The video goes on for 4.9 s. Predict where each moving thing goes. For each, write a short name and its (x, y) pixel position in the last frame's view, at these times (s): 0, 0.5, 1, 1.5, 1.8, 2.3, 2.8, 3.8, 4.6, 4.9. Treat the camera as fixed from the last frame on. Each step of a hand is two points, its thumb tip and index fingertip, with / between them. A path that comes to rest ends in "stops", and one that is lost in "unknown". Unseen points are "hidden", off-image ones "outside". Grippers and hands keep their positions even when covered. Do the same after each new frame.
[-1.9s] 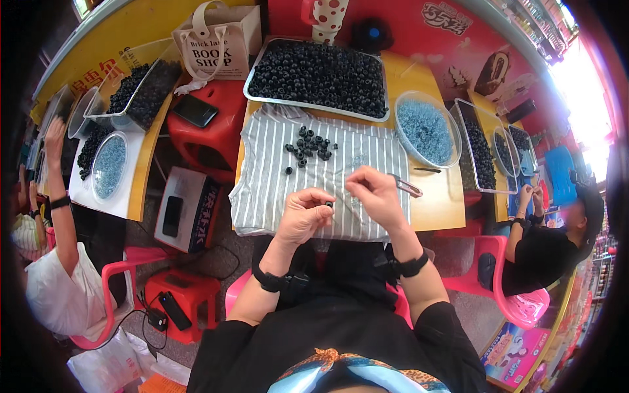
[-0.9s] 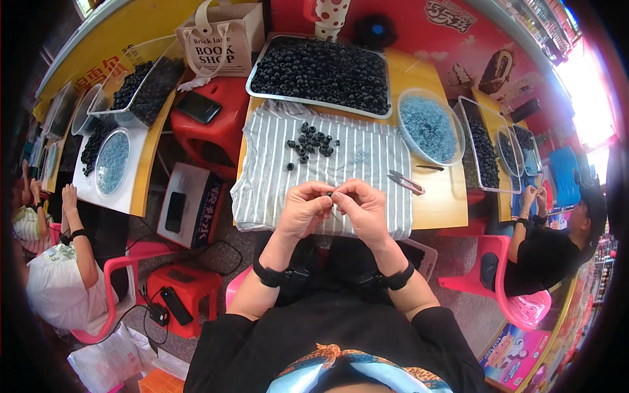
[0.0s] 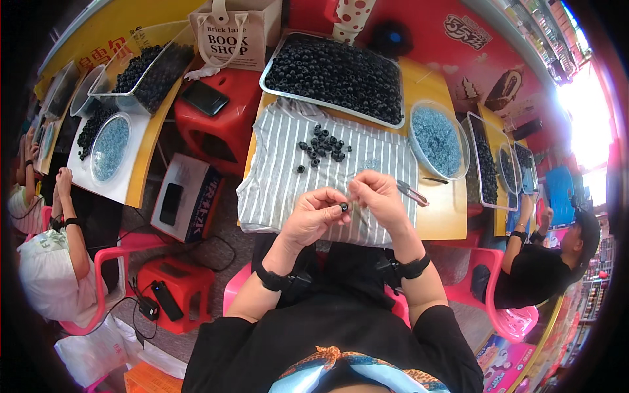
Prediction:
black plastic socket: hidden hidden hidden hidden hidden hidden hidden (326, 185) (343, 194) (342, 197)
bundle of thin wires: hidden (357, 215) (359, 214) hidden hidden hidden hidden (344, 200) hidden hidden
left hand: (339, 209)/(343, 201) (337, 202)/(342, 195) (333, 199)/(339, 191) (335, 202)/(342, 193) (335, 203)/(342, 193) (337, 209)/(344, 184) (333, 203)/(341, 186) (326, 190)/(323, 180) (334, 193)/(341, 186) (336, 198)/(342, 190)
right hand: (351, 183)/(352, 188) (352, 151)/(352, 150) (364, 184)/(356, 179) (351, 208)/(347, 204) (347, 207)/(347, 205) (346, 216)/(337, 205) (386, 201)/(388, 192) (362, 200)/(364, 198) (353, 202)/(355, 199) (348, 205)/(349, 204)

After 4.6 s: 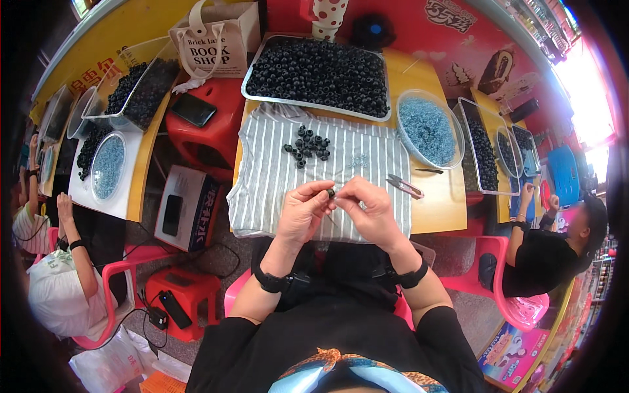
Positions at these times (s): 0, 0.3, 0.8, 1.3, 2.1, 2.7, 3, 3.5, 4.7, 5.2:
right hand: (342, 200)/(343, 197) (337, 204)/(338, 202) (338, 169)/(338, 166) (329, 165)/(335, 160) (336, 194)/(332, 191) (334, 199)/(334, 197) (334, 200)/(334, 197) (334, 202)/(336, 198) (439, 170)/(444, 161) (363, 159)/(357, 149)

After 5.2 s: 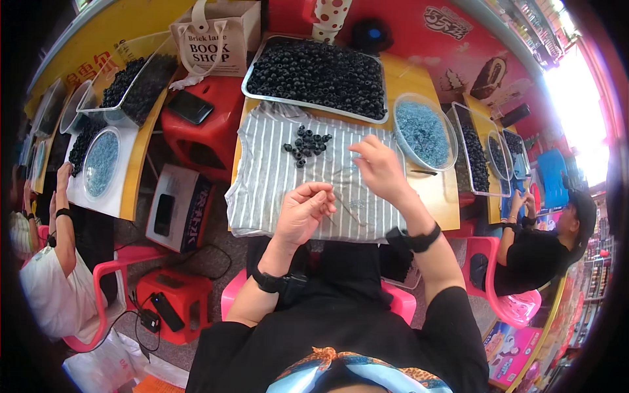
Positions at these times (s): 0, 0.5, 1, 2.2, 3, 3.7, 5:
black plastic socket: hidden hidden (332, 181) (325, 193) (331, 195) (328, 192) (331, 200)
left hand: (320, 194)/(328, 187) (323, 193)/(330, 184) (315, 187)/(320, 176) (320, 195)/(327, 187) (324, 196)/(331, 188) (320, 192)/(328, 184) (326, 198)/(330, 177)
right hand: (362, 160)/(356, 150) (340, 158)/(333, 150) (344, 183)/(342, 176) (371, 203)/(368, 199) (338, 200)/(338, 197) (337, 156)/(336, 153) (335, 205)/(329, 192)

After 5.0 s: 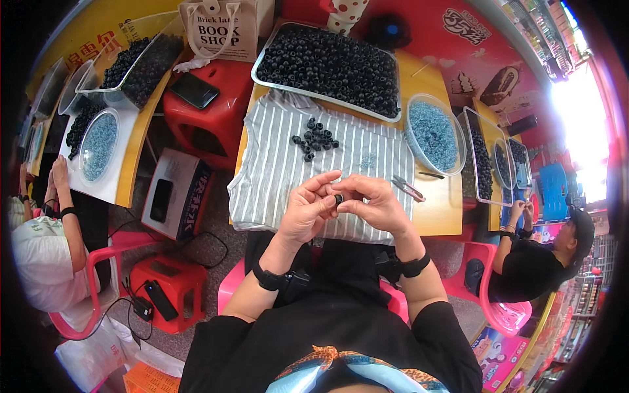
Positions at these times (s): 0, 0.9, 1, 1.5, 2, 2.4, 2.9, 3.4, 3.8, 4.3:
black plastic socket: hidden hidden hidden (312, 161) (339, 201) (354, 208) (331, 191) (342, 197) (345, 201) (342, 205)
bundle of thin wires: hidden (360, 209) (356, 212) (349, 203) (349, 203) (349, 203) (349, 202) (354, 208) stops
left hand: (333, 196)/(338, 173) (339, 190)/(346, 176) (336, 193)/(344, 182) (311, 184)/(311, 178) (332, 200)/(335, 193) (349, 208)/(353, 203) (328, 194)/(333, 189) (335, 197)/(344, 190) (338, 201)/(346, 194) (338, 206)/(347, 198)
right hand: (342, 204)/(338, 190) (492, 170)/(502, 164) (468, 168)/(475, 158) (317, 166)/(316, 159) (342, 204)/(339, 199) (361, 211)/(361, 208) (378, 205)/(379, 204) (362, 217)/(365, 213) (353, 207)/(356, 207) (377, 195)/(379, 192)

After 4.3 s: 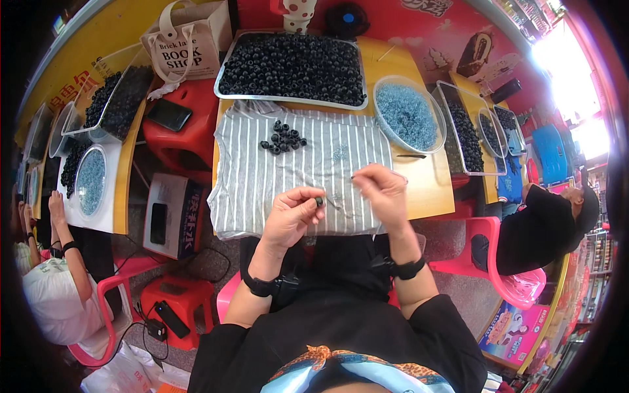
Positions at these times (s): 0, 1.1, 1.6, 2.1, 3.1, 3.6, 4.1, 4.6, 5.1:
black plastic socket: (318, 200) (321, 197) (323, 203) (350, 189) hidden hidden hidden hidden hidden
bundle of thin wires: (334, 204) hidden hidden hidden (336, 218) (336, 215) (316, 197) (302, 177) (302, 177)
left hand: (314, 202)/(323, 193) (314, 199)/(322, 190) (318, 202)/(320, 174) (313, 198)/(318, 176) (312, 184)/(321, 179) (312, 187)/(321, 179) (293, 167)/(293, 155) (303, 169)/(291, 132) (309, 212)/(304, 176)
right hand: (353, 185)/(355, 182) (323, 206)/(327, 204) (323, 212)/(318, 202) (350, 192)/(351, 184) unknown

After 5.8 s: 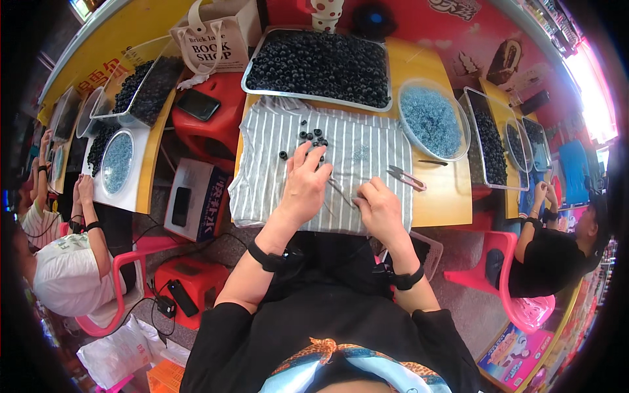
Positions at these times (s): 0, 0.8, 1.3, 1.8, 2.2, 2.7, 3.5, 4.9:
black plastic socket: hidden (332, 194) (334, 203) (310, 177) (323, 190) (303, 182) (306, 184) (334, 191)
left hand: (323, 177)/(327, 168) (335, 201)/(335, 190) (332, 208)/(340, 200) (307, 178)/(318, 172) (316, 192)/(328, 185) (295, 183)/(306, 176) (298, 183)/(308, 177) (328, 191)/(335, 184)
right hand: (361, 199)/(361, 196) (347, 198)/(347, 197) (341, 206)/(342, 205) (355, 186)/(358, 186) (333, 189)/(336, 188) (327, 205)/(330, 199) (321, 165)/(325, 161) (338, 201)/(340, 198)

